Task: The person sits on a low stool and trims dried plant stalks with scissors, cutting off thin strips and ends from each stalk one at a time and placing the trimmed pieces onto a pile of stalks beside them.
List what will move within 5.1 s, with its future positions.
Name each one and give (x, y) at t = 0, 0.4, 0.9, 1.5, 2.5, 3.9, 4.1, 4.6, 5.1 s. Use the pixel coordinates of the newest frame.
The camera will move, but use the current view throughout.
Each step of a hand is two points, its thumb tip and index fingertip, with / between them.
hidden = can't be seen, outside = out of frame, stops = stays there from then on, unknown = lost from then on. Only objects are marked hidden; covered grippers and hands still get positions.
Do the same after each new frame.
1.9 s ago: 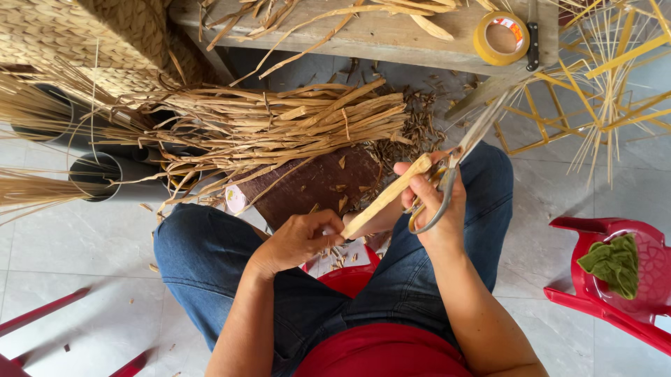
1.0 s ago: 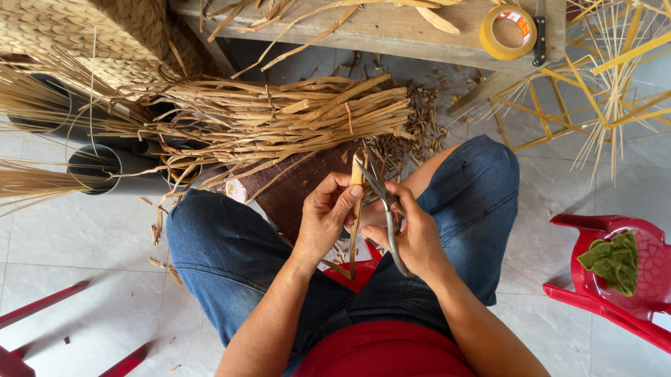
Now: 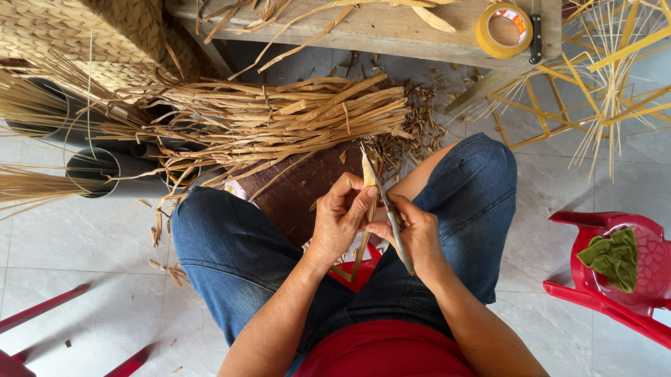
large metal scissors: (388, 207) (419, 192) (504, 179) (640, 256) (450, 201) outside (407, 116) (373, 183) (347, 190)
bundle of dried stalks: (285, 118) (285, 118) (285, 118) (285, 118) (285, 118) (285, 118) (285, 125) (294, 138) (291, 170)
dried plant stalk: (369, 215) (371, 218) (434, 205) (456, 222) (404, 265) hidden hidden hidden hidden
left hand: (372, 189)/(370, 196) (379, 199)/(379, 200) (415, 257)/(421, 259) (351, 195)/(369, 187) (389, 232)/(377, 228) (329, 128)/(309, 93) (341, 126)/(318, 72) (337, 150)/(300, 95) (319, 183)/(297, 158)
right hand: (366, 226)/(378, 197) (395, 209)/(397, 196) (463, 191)/(469, 173) (664, 216)/(646, 220) (449, 226)/(441, 204) outside (395, 131)/(402, 118) (354, 175)/(363, 170) (326, 175)/(333, 170)

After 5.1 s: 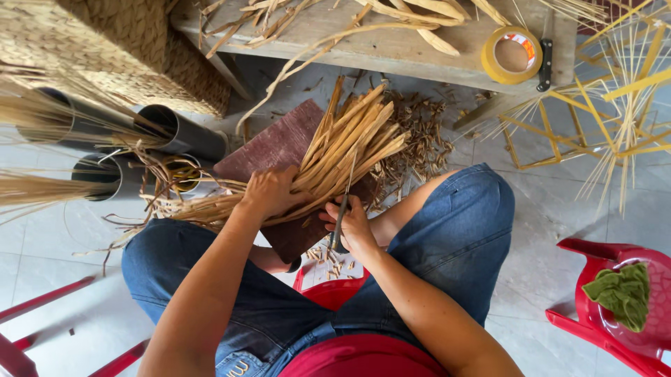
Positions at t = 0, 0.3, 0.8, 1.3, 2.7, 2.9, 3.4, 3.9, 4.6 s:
large metal scissors: (343, 207) (332, 210) (357, 220) (392, 213) hidden (587, 248) (416, 254) (407, 277) (440, 266)
dried plant stalk: hidden hidden hidden hidden (459, 282) (407, 320) (385, 322) (389, 332) (401, 325)
left hand: (316, 197)/(297, 170) (296, 207)/(285, 176) (303, 187)/(293, 154) (332, 187)/(329, 187) (321, 225)/(319, 194) (336, 248)/(336, 206) (373, 273)/(375, 266) (391, 275)/(389, 268) (417, 289)/(416, 272)
right hand: (322, 191)/(331, 186) (306, 204)/(317, 195) (342, 221)/(343, 214) (379, 221)/(374, 212) (660, 296)/outside (527, 268)/(537, 235) (386, 284)/(402, 237) (384, 317)/(411, 262) (403, 295)/(414, 265)

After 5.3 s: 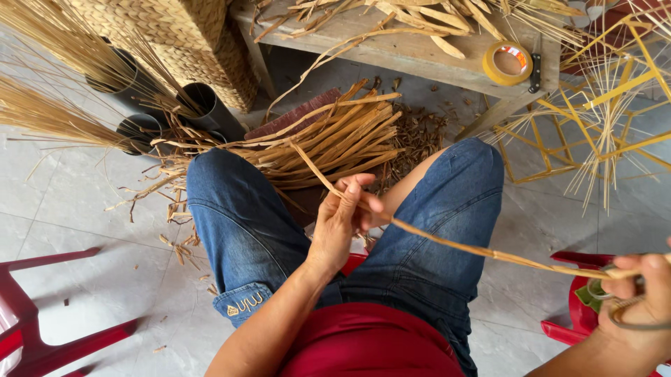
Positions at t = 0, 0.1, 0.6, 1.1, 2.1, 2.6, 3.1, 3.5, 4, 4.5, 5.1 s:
large metal scissors: (642, 306) (639, 273) (457, 224) (470, 208) (447, 180) (437, 168) (422, 197) (399, 206) (384, 213) (381, 192) (392, 206)
dried plant stalk: (456, 245) (429, 278) (387, 282) (398, 292) hidden hidden hidden hidden hidden hidden hidden
dried plant stalk: hidden hidden hidden hidden (295, 217) (331, 215) (382, 211) (376, 215) (358, 192) (368, 230) (363, 231)
left hand: (352, 184)/(373, 184) (354, 184)/(373, 184) (387, 224)/(379, 215) (381, 214)/(383, 205) (337, 245)/(336, 230) (328, 248)/(326, 246) (357, 242)/(361, 242) (362, 235)/(367, 231) (351, 161)/(359, 155) (366, 179)/(371, 181) (375, 184)/(377, 190)
right hand: (651, 267)/(664, 251) (627, 256)/(659, 248) (446, 256)/(454, 209) (459, 227)/(457, 203) unknown

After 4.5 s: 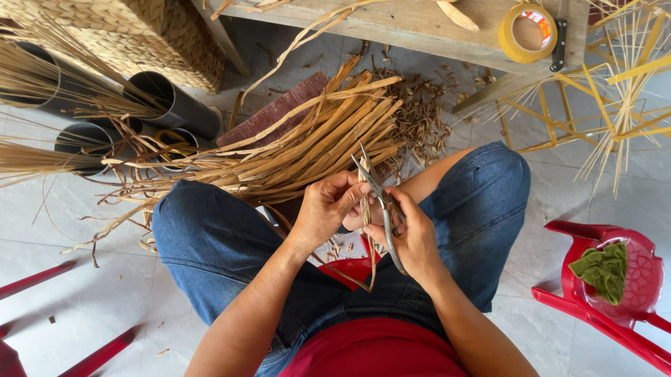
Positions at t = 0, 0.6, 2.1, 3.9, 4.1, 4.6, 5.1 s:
large metal scissors: (382, 201) (393, 209) (640, 247) hidden (481, 10) (409, 149) (413, 163)
dried plant stalk: (370, 246) (365, 249) (433, 236) hidden hidden hidden hidden
left hand: (365, 189)/(370, 189) (375, 196)/(377, 199) (360, 182)/(372, 180) (299, 151)/(301, 142) (346, 182)/(342, 175) (341, 179)/(337, 179) (361, 198)/(354, 190)
right hand: (364, 229)/(386, 190) (375, 227)/(382, 208) (603, 236)/(626, 234) unknown

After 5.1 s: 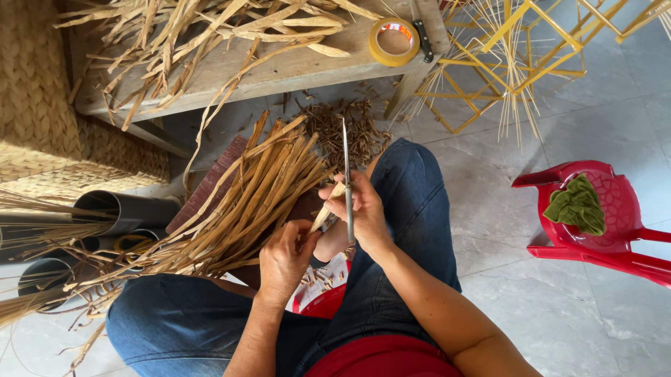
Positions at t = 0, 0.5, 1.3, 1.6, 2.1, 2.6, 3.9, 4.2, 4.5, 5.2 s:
large metal scissors: (348, 183) (493, 132) (622, 171) (403, 172) (350, 187) (339, 224) (376, 193) (534, 165) (573, 173) (408, 221)
dried plant stalk: (325, 212) (366, 205) (459, 246) (370, 269) (341, 251) (329, 246) (359, 208) (432, 220) (423, 233) (349, 279)
left hand: (317, 232)/(307, 227) (289, 254)/(283, 248) (241, 250)/(244, 234) (308, 230)/(314, 214) (334, 222)/(336, 207) (310, 215)/(318, 211) (319, 230)/(327, 234) (339, 249)/(369, 242) (279, 211)/(298, 198) (337, 231)/(333, 207)
right hand: (329, 203)/(337, 177) (453, 145)/(474, 127) (574, 170)/(602, 151) (375, 203)/(387, 173) (339, 220)/(347, 175) (336, 265)/(340, 213) (353, 218)/(362, 197) (497, 189)/(502, 163) (538, 200)/(541, 178) (413, 255)/(403, 213)

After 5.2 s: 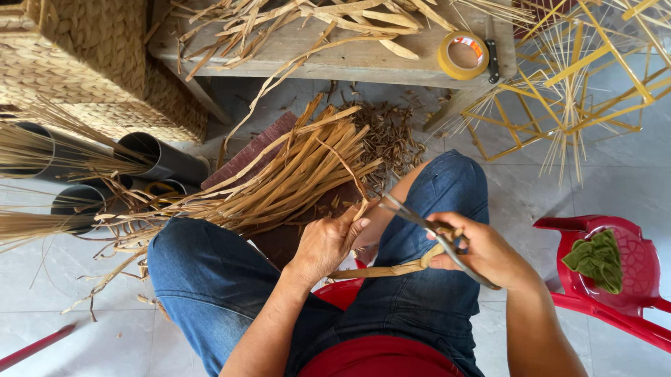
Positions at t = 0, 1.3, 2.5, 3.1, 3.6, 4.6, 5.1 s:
large metal scissors: (435, 230) (581, 205) hidden (404, 161) (447, 161) (387, 190) (361, 198)
dried plant stalk: (367, 272) (335, 234) hidden hidden hidden hidden hidden
dried plant stalk: hidden hidden hidden (320, 144) (370, 191) (340, 174) (349, 175)
left hand: (366, 223)/(365, 200) (213, 183)/(242, 174) (299, 179)/(288, 166) (300, 187)/(289, 180) (350, 216)/(338, 180) (340, 187)/(348, 166) (345, 188)/(350, 168)
right hand: (433, 264)/(430, 222) (526, 205)/(555, 196) unknown

